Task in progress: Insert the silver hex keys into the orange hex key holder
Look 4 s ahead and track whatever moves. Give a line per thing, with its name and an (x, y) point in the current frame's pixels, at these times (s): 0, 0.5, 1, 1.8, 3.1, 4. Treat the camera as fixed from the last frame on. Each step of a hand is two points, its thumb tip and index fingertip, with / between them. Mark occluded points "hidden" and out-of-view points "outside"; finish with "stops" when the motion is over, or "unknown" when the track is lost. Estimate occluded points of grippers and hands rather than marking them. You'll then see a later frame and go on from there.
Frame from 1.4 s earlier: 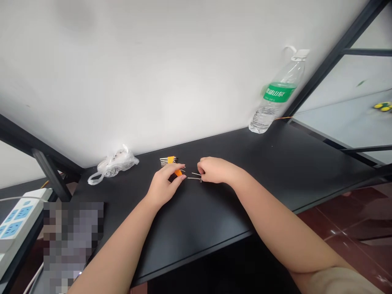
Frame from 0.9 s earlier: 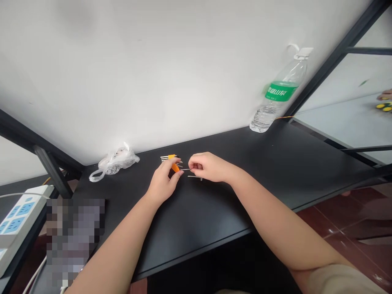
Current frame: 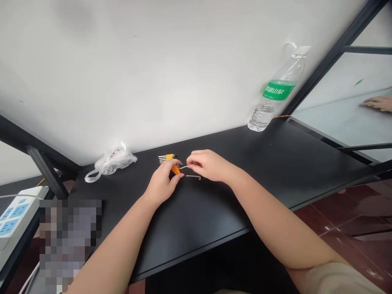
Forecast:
orange hex key holder: (176, 170) (177, 171) (173, 167) (173, 167) (177, 169) (169, 163)
silver hex key: hidden hidden hidden (193, 173) (184, 165) hidden
left hand: (181, 174)/(181, 164) (182, 176)/(183, 167) (180, 171)/(178, 160) (180, 173)/(177, 158) (184, 177)/(180, 160) (178, 169)/(170, 155)
right hand: (191, 166)/(194, 171) (188, 167)/(189, 172) (185, 169)/(180, 173) (204, 178)/(203, 178) (186, 166)/(187, 168) (179, 178)/(166, 165)

